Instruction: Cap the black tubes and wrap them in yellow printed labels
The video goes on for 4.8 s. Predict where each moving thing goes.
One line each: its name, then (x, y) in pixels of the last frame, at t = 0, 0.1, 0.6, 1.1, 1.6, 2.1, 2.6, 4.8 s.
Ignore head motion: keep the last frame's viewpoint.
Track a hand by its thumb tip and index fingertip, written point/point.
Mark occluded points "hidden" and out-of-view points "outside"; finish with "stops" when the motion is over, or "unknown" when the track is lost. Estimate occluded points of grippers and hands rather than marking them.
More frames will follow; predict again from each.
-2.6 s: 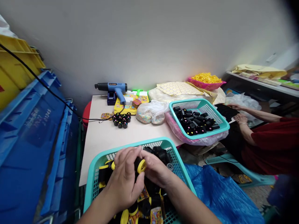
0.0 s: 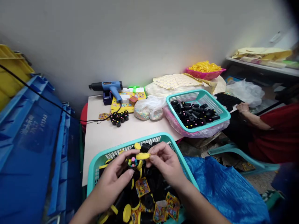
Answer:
black tube: (133, 164) (133, 167) (129, 171) (130, 173) (128, 182) (130, 184) (114, 168) hidden
yellow flip cap: (143, 156) (138, 156) (135, 168) (134, 174) (134, 185) (135, 187) (116, 163) hidden
left hand: (133, 168)/(137, 154) (128, 172)/(133, 154) (128, 176)/(136, 157) (132, 181)/(132, 155) (130, 191)/(130, 167) (136, 194)/(135, 165) (114, 161)/(119, 160) (116, 120)/(114, 116)
right hand: (149, 157)/(152, 155) (145, 164)/(147, 162) (140, 162)/(139, 161) (138, 165)/(128, 160) (147, 164)/(131, 176) (146, 185)/(128, 170) (157, 179)/(156, 176) (164, 145)/(170, 148)

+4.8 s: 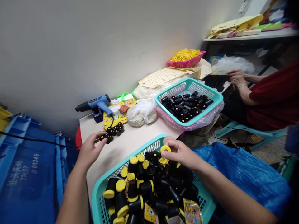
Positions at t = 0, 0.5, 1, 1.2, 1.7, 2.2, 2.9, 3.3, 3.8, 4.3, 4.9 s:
black tube: (106, 138) (129, 194) (126, 202) (128, 203) (126, 216) (131, 216) (124, 179) hidden hidden hidden hidden
yellow flip cap: (165, 151) (136, 190) (129, 197) (130, 201) (133, 217) (138, 215) (128, 182) hidden hidden hidden hidden
black tube: hidden hidden hidden hidden hidden hidden (102, 143) (109, 137) (110, 138) (93, 159) (119, 211)
yellow flip cap: hidden hidden hidden hidden hidden hidden hidden hidden hidden (156, 168) (133, 208)
left hand: (107, 139)/(105, 134) (132, 201)/(130, 181) (131, 202)/(132, 186) (132, 205)/(131, 183) outside/(120, 208) (141, 218)/(134, 203) (124, 175)/(128, 162) (110, 141)/(109, 133) (111, 141)/(110, 137) (95, 162)/(91, 148) (123, 212)/(129, 184)
right hand: (161, 153)/(168, 154) (136, 184)/(127, 185) (129, 198)/(132, 177) (129, 202)/(126, 185) (140, 205)/(129, 204) outside/(124, 207) (161, 163)/(162, 163) (164, 162)/(163, 160) (167, 160)/(165, 161) (155, 165)/(151, 165) (135, 206)/(132, 189)

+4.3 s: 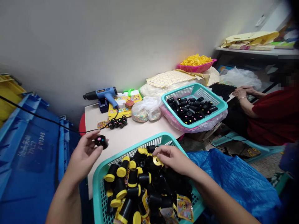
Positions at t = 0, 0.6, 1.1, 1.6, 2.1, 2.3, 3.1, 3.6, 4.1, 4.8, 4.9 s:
black tube: (101, 142) (126, 186) (119, 199) (121, 209) (123, 217) (127, 200) hidden hidden hidden hidden hidden
yellow flip cap: (157, 161) (136, 188) (133, 188) (139, 201) (141, 211) (140, 196) hidden hidden hidden hidden hidden
black tube: hidden hidden hidden hidden hidden hidden (108, 127) (110, 124) (104, 139) (127, 179) (132, 178)
left hand: (103, 144)/(100, 132) (126, 191)/(132, 169) (133, 194)/(139, 177) (138, 204)/(136, 185) outside/(139, 195) (143, 202)/(139, 183) (110, 150)/(113, 145) (114, 126)/(111, 124) (106, 139)/(103, 132) (128, 182)/(132, 165) (131, 181)/(136, 166)
right hand: (157, 157)/(153, 157) (138, 186)/(135, 173) (134, 186)/(141, 174) (137, 208)/(124, 189) (160, 210)/(126, 193) (135, 202)/(121, 191) (150, 156)/(148, 153) (158, 157)/(154, 155) (162, 160)/(160, 160) (162, 156)/(158, 155) (161, 162)/(158, 163)

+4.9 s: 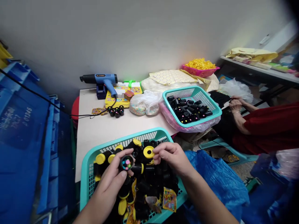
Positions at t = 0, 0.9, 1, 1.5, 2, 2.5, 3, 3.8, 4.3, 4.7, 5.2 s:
black tube: (127, 163) (121, 169) (121, 172) (123, 187) (126, 175) (111, 174) hidden hidden hidden hidden hidden
yellow flip cap: (149, 152) (126, 167) (126, 169) (133, 187) (134, 177) (114, 178) hidden hidden hidden hidden hidden
black tube: hidden hidden hidden hidden hidden hidden (112, 112) (114, 131) (115, 149) (119, 159) (132, 169)
yellow flip cap: hidden hidden hidden hidden hidden hidden hidden hidden hidden (155, 156) (145, 158)
left hand: (124, 167)/(130, 153) (125, 171)/(132, 158) (126, 174)/(130, 155) (129, 192)/(132, 174) (129, 184)/(126, 163) (116, 173)/(122, 178) (107, 121)/(108, 118) unknown
right hand: (156, 152)/(152, 153) (138, 174)/(129, 172) (139, 173)/(133, 163) (138, 188)/(122, 175) (132, 180)/(117, 166) (158, 150)/(158, 154) (157, 153)/(156, 153) (157, 156)/(156, 157) (153, 161)/(154, 163) (159, 158)/(159, 159) (152, 161)/(154, 159)

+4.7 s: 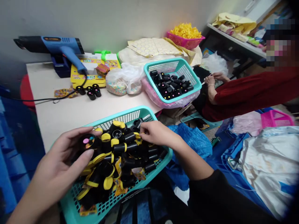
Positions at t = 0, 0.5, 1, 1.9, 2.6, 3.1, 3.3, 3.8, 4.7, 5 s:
black tube: (89, 143) (109, 151) (103, 155) (97, 160) (101, 172) (115, 148) hidden hidden hidden hidden
yellow flip cap: (137, 134) (121, 137) (109, 150) (104, 162) (108, 175) (122, 147) hidden hidden hidden hidden
black tube: hidden hidden hidden hidden hidden hidden hidden (74, 84) (72, 93) (34, 119)
yellow flip cap: hidden hidden hidden hidden hidden hidden hidden hidden (145, 132) (134, 145)
left hand: (93, 151)/(91, 133) (105, 157)/(111, 139) (104, 159)/(111, 137) (107, 165)/(93, 143) (109, 178)/(111, 157) (110, 148)/(119, 144) (107, 144)/(116, 136) (74, 119)/(81, 115) (79, 98)/(71, 93) (46, 123)/(37, 115)
right hand: (142, 135)/(142, 136) (129, 139)/(132, 137) (114, 145)/(118, 142) (103, 161)/(94, 156) (99, 190)/(102, 165) (156, 130)/(157, 131) (158, 142)/(159, 139) (154, 132)/(152, 131) (140, 132)/(142, 130) (130, 147)/(128, 144)

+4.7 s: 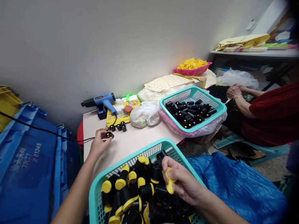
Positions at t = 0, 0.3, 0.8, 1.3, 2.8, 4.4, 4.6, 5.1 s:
black tube: (108, 135) (89, 164) (115, 215) (119, 215) (121, 223) hidden hidden hidden
yellow flip cap: (171, 175) (162, 196) (140, 194) (134, 201) (139, 214) hidden hidden hidden
black tube: hidden hidden (101, 137) (101, 137) (101, 137) (108, 135) (131, 188) (120, 212)
yellow flip cap: hidden hidden hidden hidden hidden (159, 164) (149, 179) (133, 198)
left hand: (112, 137)/(107, 134) (92, 165)/(88, 158) (125, 217)/(128, 189) (127, 214)/(134, 187) (139, 220)/(128, 195) (113, 139)/(114, 131) (133, 188)/(133, 166) (134, 207)/(135, 183)
right hand: (165, 175)/(167, 172) (158, 199)/(155, 193) (147, 207)/(128, 188) (134, 200)/(139, 180) (139, 222)/(124, 204) (160, 163)/(158, 163) (151, 173)/(151, 172) (135, 192)/(145, 193)

